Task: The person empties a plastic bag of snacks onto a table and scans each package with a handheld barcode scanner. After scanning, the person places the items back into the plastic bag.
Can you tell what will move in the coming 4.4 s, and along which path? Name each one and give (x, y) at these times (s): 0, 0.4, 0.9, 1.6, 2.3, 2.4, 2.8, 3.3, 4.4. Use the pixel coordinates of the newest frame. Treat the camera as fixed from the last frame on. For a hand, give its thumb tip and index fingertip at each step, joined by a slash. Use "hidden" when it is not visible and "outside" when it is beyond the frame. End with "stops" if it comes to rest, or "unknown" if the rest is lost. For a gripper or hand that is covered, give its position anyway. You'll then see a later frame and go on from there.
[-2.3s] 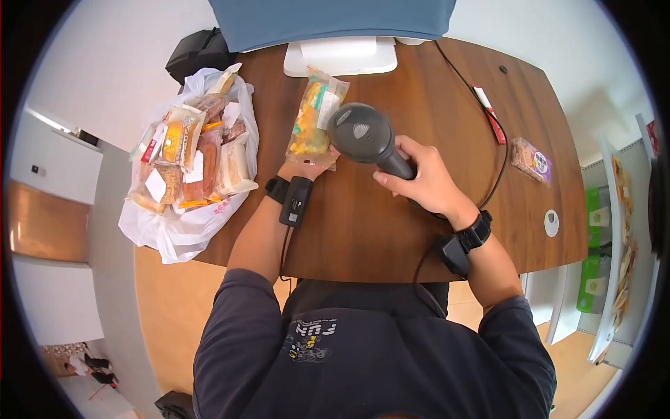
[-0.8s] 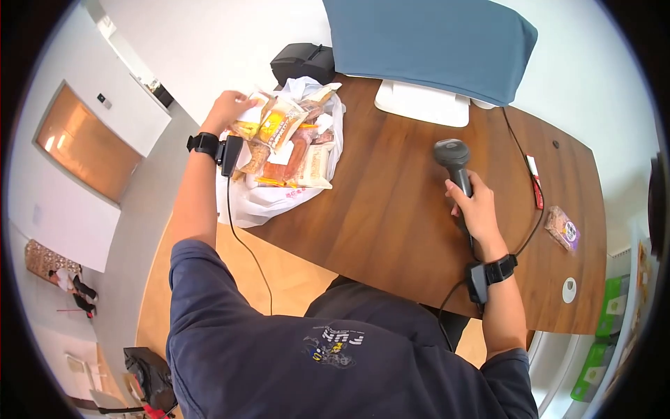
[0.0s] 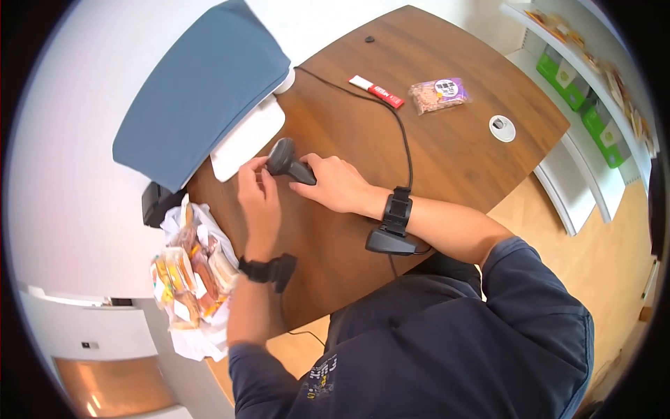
black handheld barcode scanner: (290, 162) (284, 142) (274, 153) (265, 192) (285, 181) (284, 186) (284, 206) (288, 180) (287, 178)
red Nescafe coffee stick: (377, 91) (377, 91) (383, 91) (262, 152) (269, 213) (269, 211) (269, 210) (268, 211) (170, 276)
left hand: (269, 170)/(264, 162) (342, 119)/(337, 105) (373, 94)/(381, 83) (256, 146)/(274, 140) (247, 200)/(258, 197) (248, 202)/(258, 198) (245, 200)/(259, 194) (250, 200)/(256, 194) (191, 230)/(183, 223)
right hand: (295, 187)/(307, 167) (296, 167)/(304, 140) (290, 181)/(288, 142) (291, 214)/(277, 176) (294, 203)/(296, 184) (296, 211)/(297, 190) (298, 226)/(296, 200) (291, 198)/(300, 188) (290, 194)/(302, 183)

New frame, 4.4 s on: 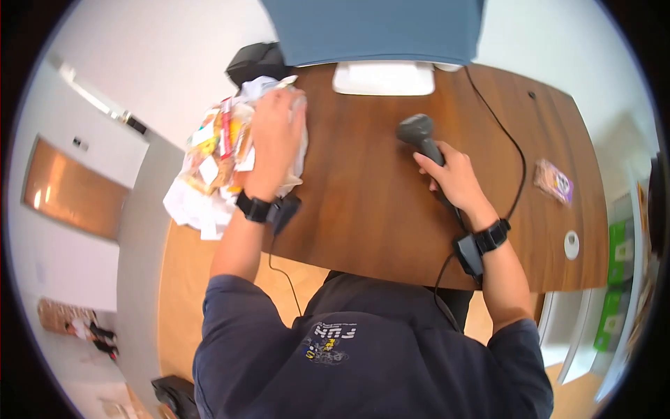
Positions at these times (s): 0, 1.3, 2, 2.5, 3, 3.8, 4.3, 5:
black handheld barcode scanner: (424, 140) (459, 123) (467, 137) (432, 128) (413, 145) (440, 125) (521, 141) (512, 119)
clear snack packet with purple label: (554, 181) (554, 181) (459, 86) (384, 106) (394, 110) stops
left hand: (302, 107)/(300, 94) (539, 201)/(557, 160) (444, 97)/(455, 97) (361, 113)/(388, 119) (370, 112)/(394, 116) (367, 111)/(395, 123) stops
right hand: (421, 154)/(427, 154) (451, 155)/(483, 122) (445, 174)/(481, 131) (424, 156)/(436, 136) (413, 174)/(424, 155) (433, 149)/(450, 131) (512, 155)/(531, 145) (511, 134)/(523, 121)

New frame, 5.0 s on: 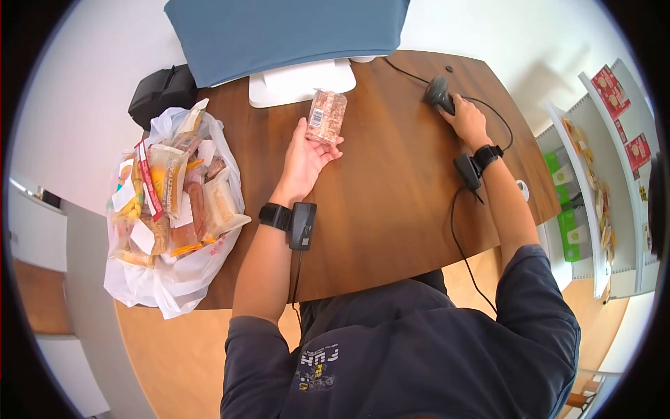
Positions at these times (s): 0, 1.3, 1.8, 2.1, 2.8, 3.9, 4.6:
black handheld barcode scanner: (441, 96) (303, 55) stops
yellow and teal snack packet: (128, 191) (128, 191) (128, 191) (128, 191) (128, 191) (149, 123) (176, 113)
red Nescafe coffee stick: (148, 180) (148, 180) hidden hidden hidden (185, 102) (203, 100)
clear snack packet with purple label: (327, 116) (320, 114) (151, 151) (130, 181) (131, 186) (137, 145) (138, 143)
white plastic bag of snacks: (176, 209) (176, 209) (176, 209) (176, 209) (173, 211) (224, 174) (233, 160)
clear packet with round yellow cake: (193, 117) (193, 117) (193, 117) (193, 117) (193, 117) (270, 110) (282, 119)
clear packet with white sandwich cake: (223, 203) (223, 203) (223, 203) (223, 203) (223, 203) (225, 246) (219, 249)
left hand: (301, 119)/(332, 126) (306, 122)/(324, 118) (171, 175)/(133, 160) (140, 190)/(116, 182) (148, 197)/(127, 187) (158, 178)/(140, 148) (161, 172)/(144, 140)
right hand: (442, 111)/(451, 96) (347, 126)/(352, 98) (343, 148)/(343, 128) (345, 148)/(345, 128) (224, 156)/(237, 163) (316, 232)/(322, 253) (300, 131)/(348, 103)

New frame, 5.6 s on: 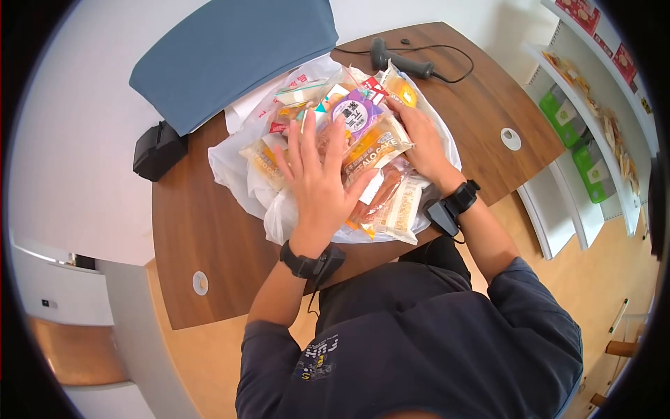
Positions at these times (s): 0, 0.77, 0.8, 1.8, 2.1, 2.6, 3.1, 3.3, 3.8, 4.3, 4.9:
clear packet with round yellow cake: (400, 89) (394, 87) (395, 85) (387, 51) (317, 48) (317, 97) (320, 93) (318, 95) (322, 96) (324, 98) (329, 98)
left hand: (373, 167)/(343, 121) (390, 146)/(372, 99) (389, 146)/(372, 99) (391, 148)/(355, 94) (389, 143)/(331, 86) (385, 147)/(340, 90) (388, 145)/(346, 93) (386, 145)/(345, 91) (387, 146)/(346, 93) (390, 149)/(351, 96) (390, 149)/(354, 94)
right hand: (392, 124)/(390, 100) (402, 112)/(409, 92) (404, 108)/(415, 88) (393, 62)/(395, 24) (328, 63)/(322, 22) (378, 72)/(369, 71) (393, 105)/(405, 109) (388, 104)/(395, 107) (447, 61)/(444, 68) (466, 120)/(458, 114) (458, 89)/(457, 81)

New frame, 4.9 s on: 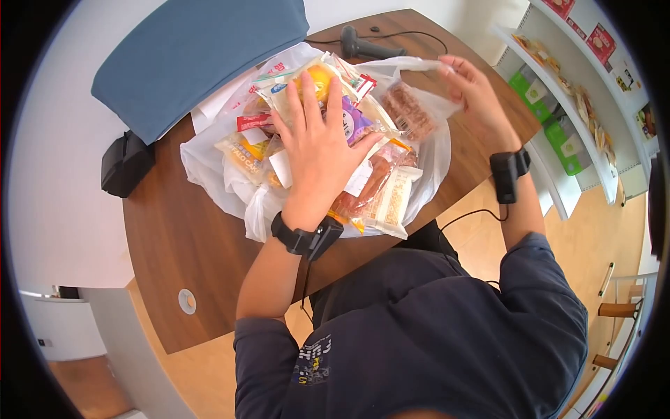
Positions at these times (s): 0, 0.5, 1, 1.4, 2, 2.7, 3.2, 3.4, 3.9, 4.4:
clear snack packet with purple label: (351, 124) (351, 124) (361, 133) (325, 112) (293, 141) stops
white plastic bag of snacks: (319, 142) (286, 152) (279, 219) (317, 292) (329, 164) (324, 163) (325, 150) (323, 150) (326, 146) (318, 157)
clear packet with round yellow cake: (308, 85) (331, 87) (352, 86) (350, 79) hidden hidden hidden hidden hidden hidden
left hand: (375, 135)/(336, 80) (379, 151)/(363, 94) (381, 151)/(378, 95) (359, 129)/(327, 71) (242, 193)/(214, 168) (241, 128)/(236, 101) (243, 144)/(244, 110) (249, 177)/(237, 157) (260, 198)/(248, 181) (112, 318)/(45, 236)

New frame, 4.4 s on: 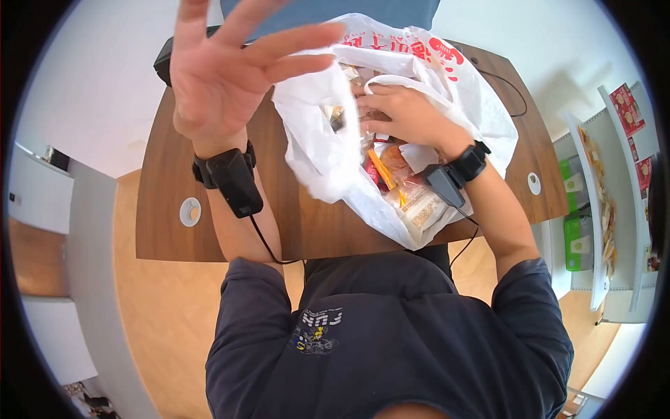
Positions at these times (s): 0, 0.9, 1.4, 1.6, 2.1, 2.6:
white plastic bag of snacks: (394, 128) (422, 146) (409, 139) (409, 139) (409, 134) (413, 129)
clear packet with white sandwich cake: (424, 212) (424, 212) (435, 189) (432, 179) (426, 156) (429, 166)
left hand: (154, 131)/outside (417, 212)/(454, 170) (449, 241)/(444, 226) (446, 209)/(445, 200) (412, 170)/(422, 161) (429, 220)/(447, 195)
right hand: (365, 124)/(355, 106) (474, 204)/(480, 178) (508, 173)/(506, 164) (514, 173)/(508, 168) (507, 172)/(500, 167) (502, 171)/(499, 161)

